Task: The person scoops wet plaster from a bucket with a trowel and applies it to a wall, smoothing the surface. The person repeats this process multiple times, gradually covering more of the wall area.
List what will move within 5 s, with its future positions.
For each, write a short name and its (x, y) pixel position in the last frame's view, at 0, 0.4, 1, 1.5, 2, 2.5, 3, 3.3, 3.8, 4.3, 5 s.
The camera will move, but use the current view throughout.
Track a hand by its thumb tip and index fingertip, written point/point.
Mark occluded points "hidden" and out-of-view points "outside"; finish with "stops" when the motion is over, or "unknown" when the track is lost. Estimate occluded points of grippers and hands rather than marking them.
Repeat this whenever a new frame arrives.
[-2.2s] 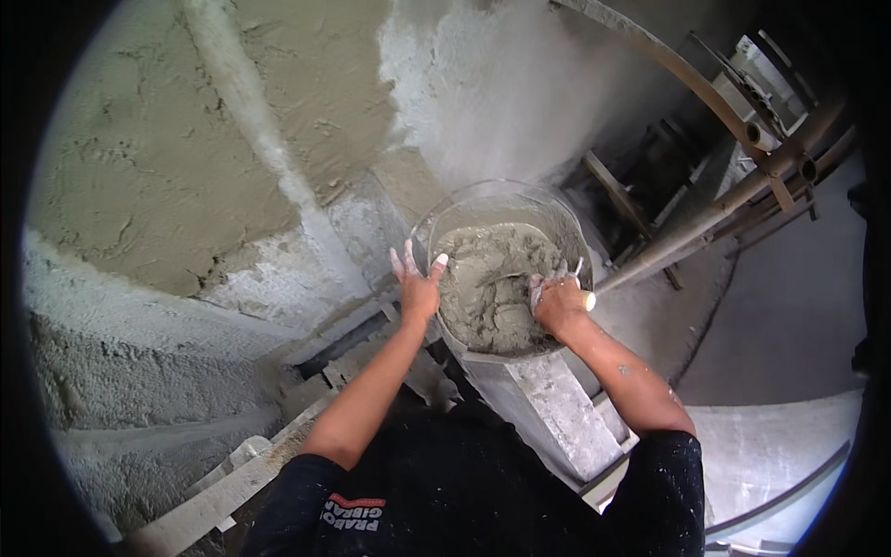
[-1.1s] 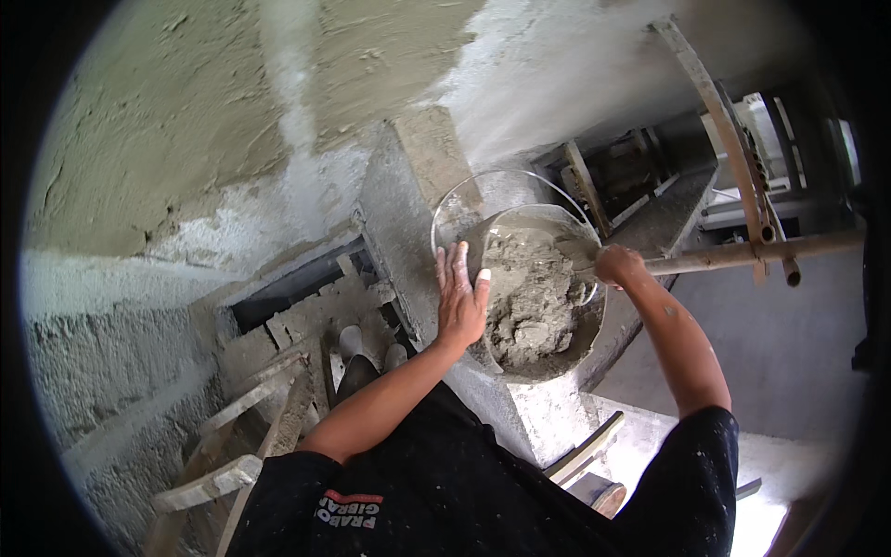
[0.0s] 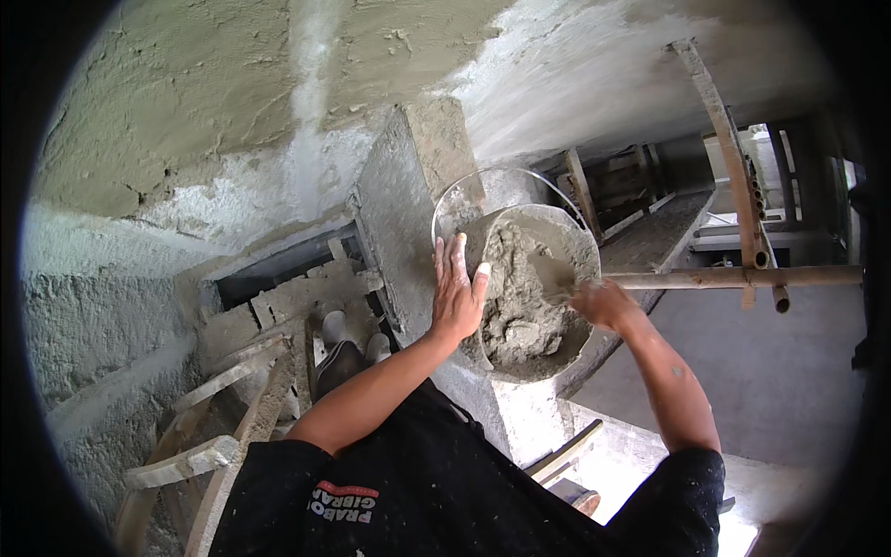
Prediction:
steel trowel with a pale handle: (557, 278) (552, 304) (553, 275) (583, 257) (559, 246) (545, 284) (522, 263) (574, 240) (495, 277) (514, 311) (562, 262)
right hand: (573, 299)/(580, 289) (564, 322)/(575, 323) (575, 288)/(589, 288) (602, 276)/(610, 275) (590, 260)/(590, 263) (568, 300)/(567, 285) (545, 282)/(556, 275) (599, 254)/(605, 254) (517, 292)/(520, 279) (536, 324)/(528, 309) (600, 286)/(607, 282)

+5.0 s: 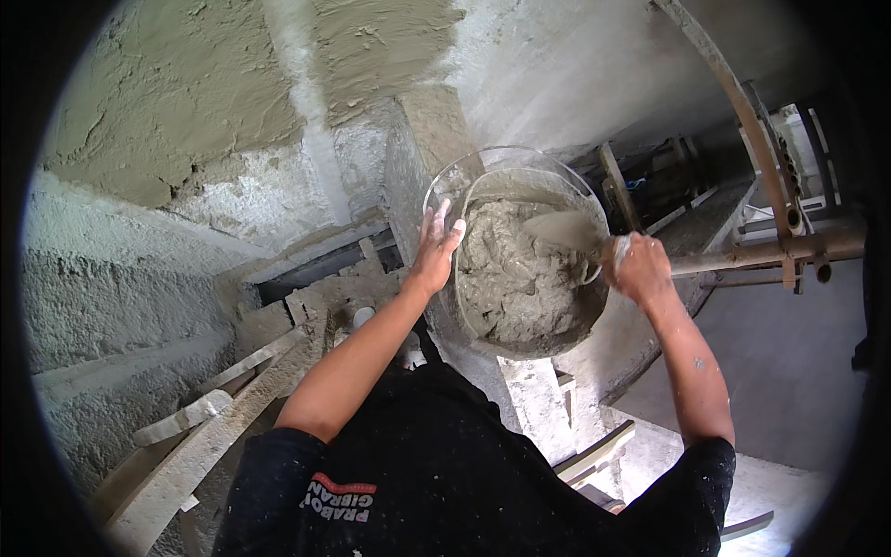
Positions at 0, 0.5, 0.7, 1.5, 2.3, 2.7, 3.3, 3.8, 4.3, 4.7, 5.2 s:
steel trowel with a pale handle: (565, 231) (533, 238) (547, 253) (526, 219) (539, 227) (523, 250) (534, 254) (527, 267) (519, 230) (562, 246) (573, 242)
right hand: (609, 254)/(618, 251) (551, 253)/(557, 252) (576, 280)/(595, 284) (542, 240)/(548, 242) (564, 241)/(573, 238) (562, 268)/(571, 267) (560, 280)/(570, 280) (554, 290)/(564, 285) (538, 255)/(545, 253) (587, 311)/(602, 296) (568, 304)/(571, 306)

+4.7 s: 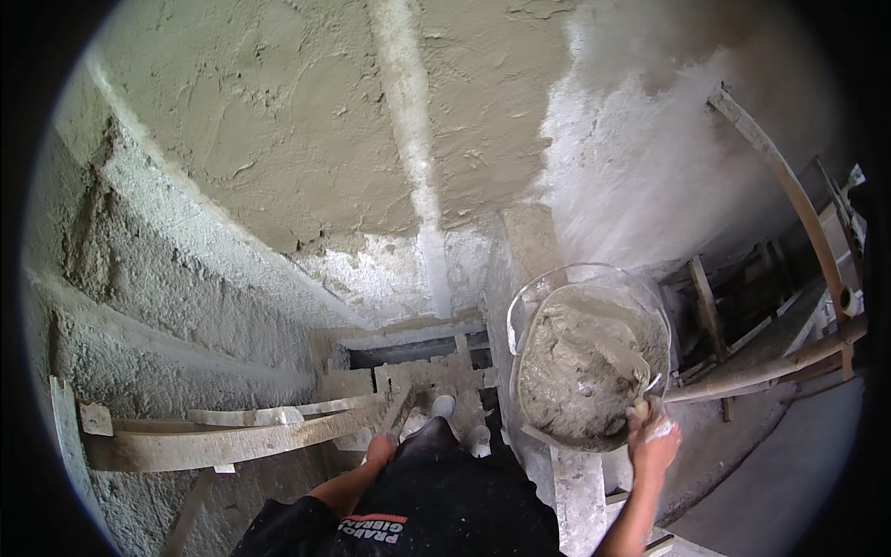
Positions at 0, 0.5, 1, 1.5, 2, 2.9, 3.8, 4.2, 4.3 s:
steel trowel with a pale handle: (621, 354) (628, 349) (616, 361) (606, 357) (606, 347) (598, 389) (590, 364) (604, 361) (607, 359)
left hand: (395, 440)/(391, 435) (418, 407)/(415, 402) (414, 450)/(412, 443) (404, 435)/(400, 432) (394, 435)/(392, 432) (396, 431)/(394, 425) (377, 397)/(375, 379) (159, 473)/(128, 451) (140, 503)/(119, 485)
right hand: (636, 414)/(652, 402) (615, 404)/(620, 408) (602, 414)/(614, 420) (622, 406)/(636, 395) (633, 354)/(636, 354) (607, 402)/(615, 402) (610, 402)/(623, 397) (608, 400)/(613, 409) (615, 397)/(618, 405)

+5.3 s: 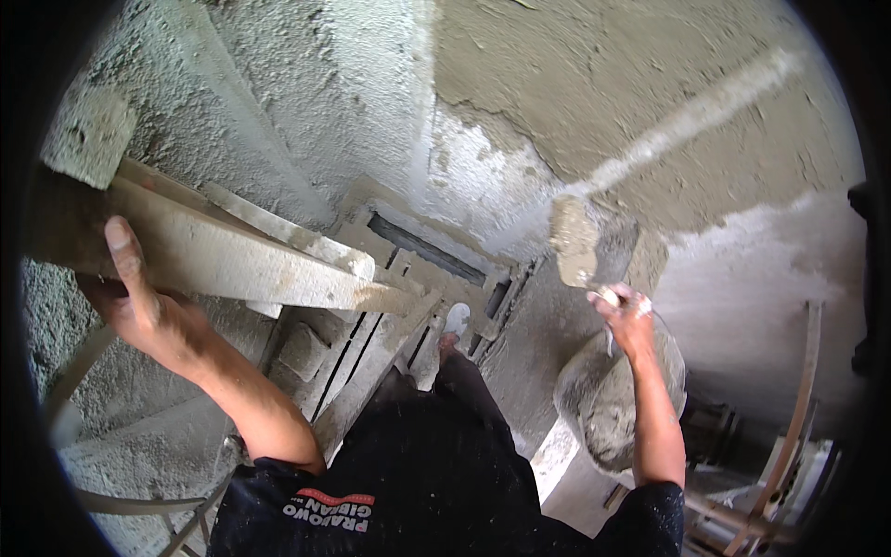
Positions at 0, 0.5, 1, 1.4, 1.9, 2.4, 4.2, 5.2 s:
steel trowel with a pale handle: (575, 251) (432, 194) (514, 138) (664, 336) (646, 381) (620, 421) (622, 234) (649, 198)
left hand: (123, 222)/(92, 213) (93, 295)/(73, 279) (105, 277)/(84, 259) (127, 219)/(137, 196) (134, 184)/(143, 173) (140, 192)/(143, 184) (133, 220)/(121, 209) (107, 265)/(97, 231)
right hand: (591, 298)/(603, 302) (463, 212)/(474, 201) (548, 171)/(562, 178) (670, 383)/(679, 384) (639, 399)/(640, 400) (620, 440)/(631, 445) (632, 285)/(646, 289) (674, 250)/(678, 253)

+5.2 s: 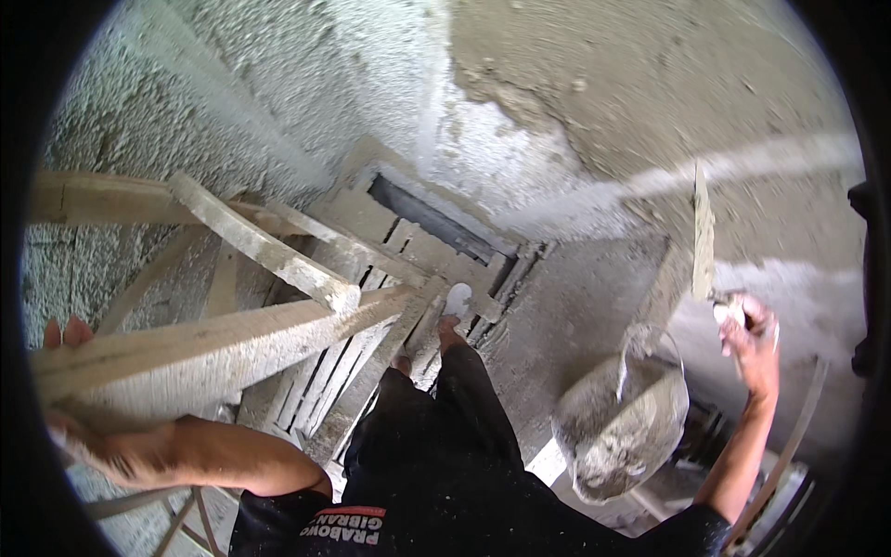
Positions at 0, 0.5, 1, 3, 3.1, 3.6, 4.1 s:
steel trowel with a pale handle: (703, 242) (649, 415) (609, 453) (639, 404) (624, 412) (612, 453) (629, 438)
right hand: (717, 316)/(719, 315) (646, 438)/(647, 438) (590, 466)/(583, 470) (640, 425)/(643, 423) (623, 428)/(628, 426) (592, 466)/(584, 474) (609, 470)/(600, 481)

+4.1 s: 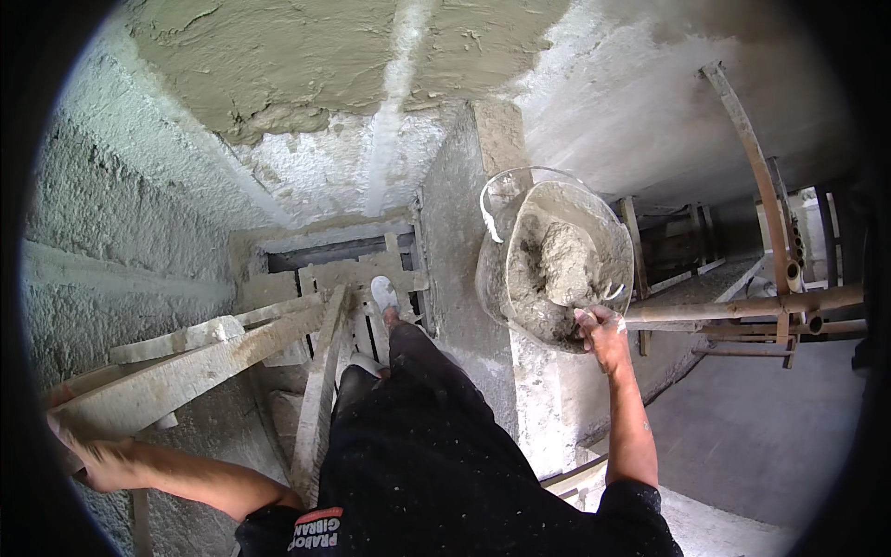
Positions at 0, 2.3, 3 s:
steel trowel with a pale handle: (568, 272) (598, 250) (558, 290)
right hand: (577, 313)/(581, 329) (619, 276)/(630, 275) (551, 314)/(564, 313)

